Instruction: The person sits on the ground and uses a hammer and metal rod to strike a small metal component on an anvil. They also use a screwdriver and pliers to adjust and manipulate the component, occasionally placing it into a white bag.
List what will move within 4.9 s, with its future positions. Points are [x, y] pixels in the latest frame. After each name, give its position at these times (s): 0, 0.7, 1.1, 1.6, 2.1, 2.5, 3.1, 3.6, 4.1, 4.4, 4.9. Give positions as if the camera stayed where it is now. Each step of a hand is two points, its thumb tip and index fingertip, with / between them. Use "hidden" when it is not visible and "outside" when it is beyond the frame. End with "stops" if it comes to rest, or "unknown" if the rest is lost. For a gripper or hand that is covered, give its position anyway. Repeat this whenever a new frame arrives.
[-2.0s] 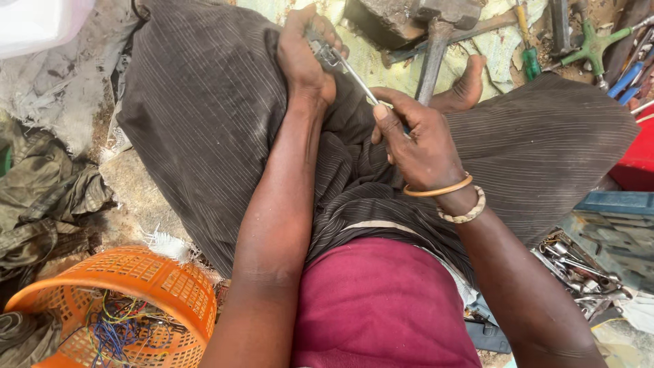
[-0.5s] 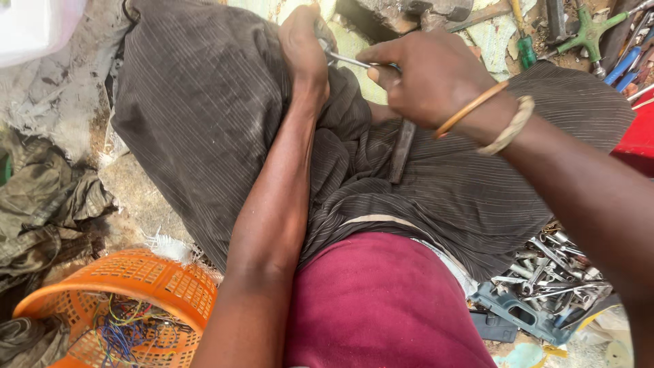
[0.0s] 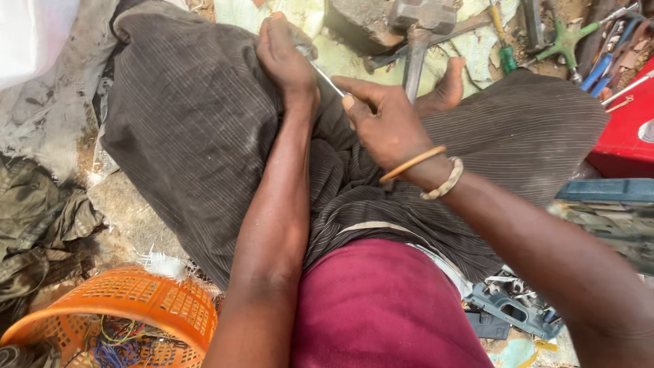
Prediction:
blue-handled screwdriver: [343, 96] [353, 86] [329, 102] [331, 81] [328, 103] [365, 103] [332, 124] [363, 124] [356, 120] [382, 111] [367, 107]
small black switch component: [302, 49] [309, 50] [302, 38] [315, 49] [307, 43] [323, 51] [323, 67] [325, 58] [325, 41] [328, 51] [326, 45]
left hand: [278, 20]/[298, 34] [291, 14]/[300, 33] [275, 9]/[297, 27] [293, 5]/[303, 29] [289, 4]/[295, 25] [312, 12]/[325, 27] [313, 23]/[318, 53] [317, 12]/[329, 34] [314, 10]/[333, 18] [318, 9]/[336, 26] [315, 9]/[332, 26]
right hand: [348, 103]/[334, 78] [361, 91]/[342, 71] [333, 114]/[327, 82] [345, 114]/[338, 82] [340, 112]/[327, 90] [363, 114]/[371, 107] [348, 124]/[349, 151] [374, 128]/[380, 114] [369, 130]/[372, 108] [386, 121]/[398, 105] [369, 110]/[379, 91]

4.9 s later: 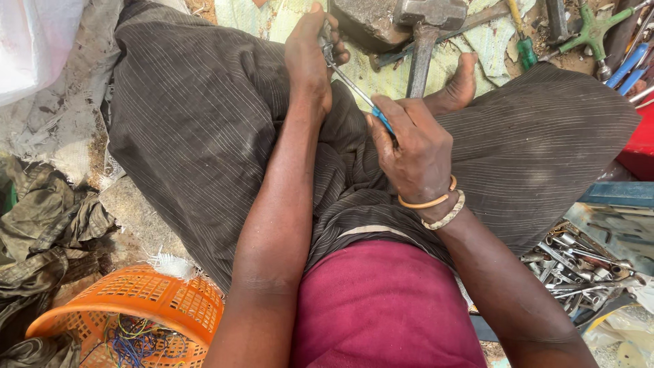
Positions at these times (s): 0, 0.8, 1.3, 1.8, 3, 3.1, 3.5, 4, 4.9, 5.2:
blue-handled screwdriver: [372, 105] [364, 105] [345, 112] [372, 109] [373, 76] stops
small black switch component: [326, 46] [316, 47] [302, 52] [304, 34] [353, 4] outside outside outside [355, 14] [355, 15]
thick steel chisel rod: [557, 18] [557, 18] [557, 18] [557, 18] [557, 18] [557, 18] [557, 18] outside outside outside
left hand: [313, 11]/[331, 27] [300, 16]/[319, 26] [276, 25]/[296, 37] [281, 13]/[299, 15] [304, 10]/[299, 3] [307, 8]/outside [316, 5]/outside [335, 21]/[311, 2] [368, 33]/outside [369, 32]/outside
right hand: [368, 116]/[377, 96] [365, 113]/[363, 96] [350, 117]/[339, 121] [368, 121]/[374, 99] [347, 35]/outside [352, 42]/outside [390, 123]/[400, 90] [536, 20]/[555, 6] outside outside

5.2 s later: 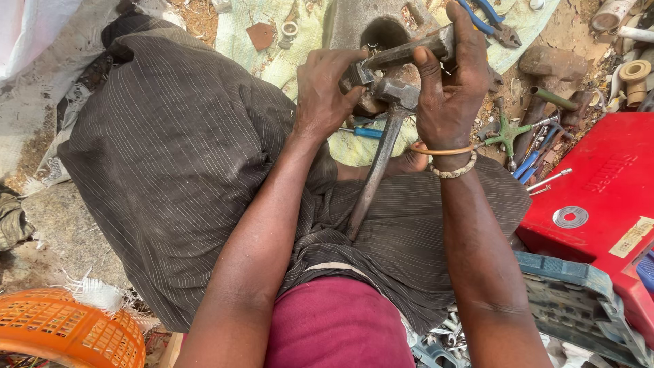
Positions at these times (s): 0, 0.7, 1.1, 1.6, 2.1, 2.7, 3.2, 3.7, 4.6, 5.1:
metal-handled hammer: [385, 146] [385, 146] [385, 146] [460, 120] [562, 84] [613, 112] [370, 183] [364, 175] [371, 176] [366, 172]
small black switch component: [358, 75] [354, 75] [361, 77] [371, 80] [371, 80] hidden hidden hidden outside [154, 16]
thick steel chisel rod: [411, 51] [398, 45] [395, 29] [396, 28] [390, 24] [371, 34] outside stops
left hand: [365, 91]/[363, 55] [379, 84]/[371, 36] [397, 51]/[396, 23] [399, 48]/[400, 13] [401, 47]/[394, 34] [390, 50]/[382, 37] [358, 8]/outside [398, 43]/[404, 28] outside [93, 43]/outside
right hand: [411, 52]/[451, 12] [398, 44]/[426, 1] [433, 69]/[488, 41] [445, 144]/[455, 123] [537, 110]/[561, 57] [566, 143]/[573, 115] [370, 186]/[368, 174] [358, 178]/[358, 171] [362, 175]/[360, 173] [361, 176]/[361, 159]

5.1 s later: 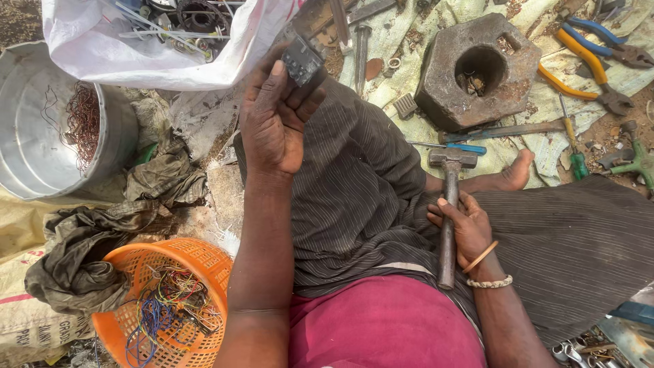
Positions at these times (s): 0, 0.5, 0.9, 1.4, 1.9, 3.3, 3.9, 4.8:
metal-handled hammer: [450, 202] [456, 208] [450, 216] [448, 215] [444, 210] [493, 240] [480, 205] [473, 210]
small square silver housing: [405, 105] [405, 105] [412, 107] [424, 109] [422, 133] [522, 209] hidden hidden
cylindrical metal fitting: [434, 2] [434, 2] [434, 2] [434, 2] [434, 2] [434, 2] [434, 2] [493, 58]
left hand: [271, 68]/[282, 45] [182, 1]/outside [426, 120]/[419, 94] [410, 87]/[448, 102] [416, 152]/[421, 122] [529, 222]/[540, 195] [419, 67]/[416, 63] [471, 80]/[466, 64]
right hand: [441, 201]/[446, 189] [445, 204]/[453, 191] [444, 205]/[454, 195] [435, 207]/[445, 195] [432, 206]/[444, 192] [496, 238]/[509, 213] [484, 243]/[492, 226] [485, 239]/[499, 212]

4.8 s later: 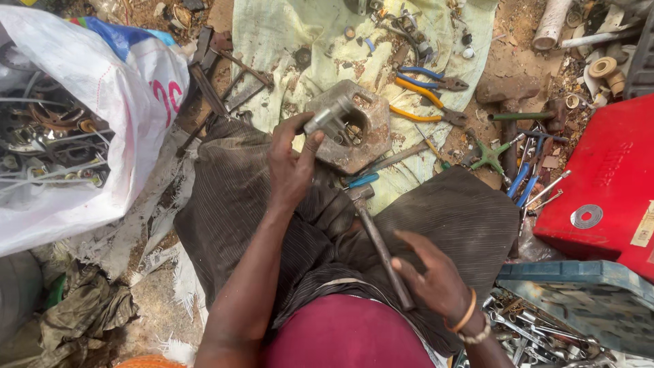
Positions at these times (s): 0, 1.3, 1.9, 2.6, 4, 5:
metal-handled hammer: [376, 237] [376, 237] [376, 237] [369, 230] [377, 175] [409, 215]
thick steel chisel rod: [238, 130] [238, 130] [250, 107] [325, 104] [349, 124] [335, 114]
cylindrical metal fitting: [328, 116] [337, 144] [350, 144] [340, 146] hidden hidden
left hand: [319, 138]/[311, 122] [238, 135]/[220, 140] [252, 120]/[243, 117] [346, 94]/[343, 110] [353, 141]/[351, 132] [339, 125]/[339, 125]
right hand: [390, 266]/[394, 234] [343, 173]/[371, 127] [333, 164]/[365, 140] [366, 251]/[370, 222] [377, 196]/[405, 146] [399, 222]/[405, 201]

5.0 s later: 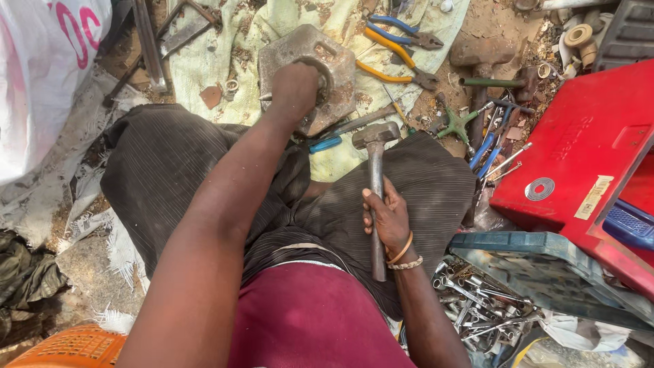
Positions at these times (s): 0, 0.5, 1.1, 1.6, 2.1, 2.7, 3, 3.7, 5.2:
metal-handled hammer: [376, 186] [374, 190] [374, 191] [373, 192] [374, 188] [430, 149] [391, 139] [420, 135] [349, 201]
thick steel chisel rod: [304, 74] [298, 68] [281, 123] [313, 78] [327, 96] [333, 104] [336, 112] [322, 97] [216, 86]
cylindrical metal fitting: hidden [315, 87] [300, 117] [307, 127] hidden hidden hidden hidden [312, 115]
left hand: [307, 87]/[308, 86] [304, 103]/[295, 83] [306, 138]/[276, 122] [335, 76]/[326, 92] [344, 108]/[330, 116] [343, 113]/[331, 118] [339, 113]/[334, 117] [338, 110]/[322, 119] [314, 149]/[301, 110]
right hand: [366, 193]/[373, 172] [362, 198]/[369, 173] [362, 197]/[369, 173] [361, 196]/[369, 172] [362, 195]/[372, 170] [403, 190]/[433, 143] [380, 176]/[402, 128] [385, 170]/[416, 118] [356, 219]/[368, 193]

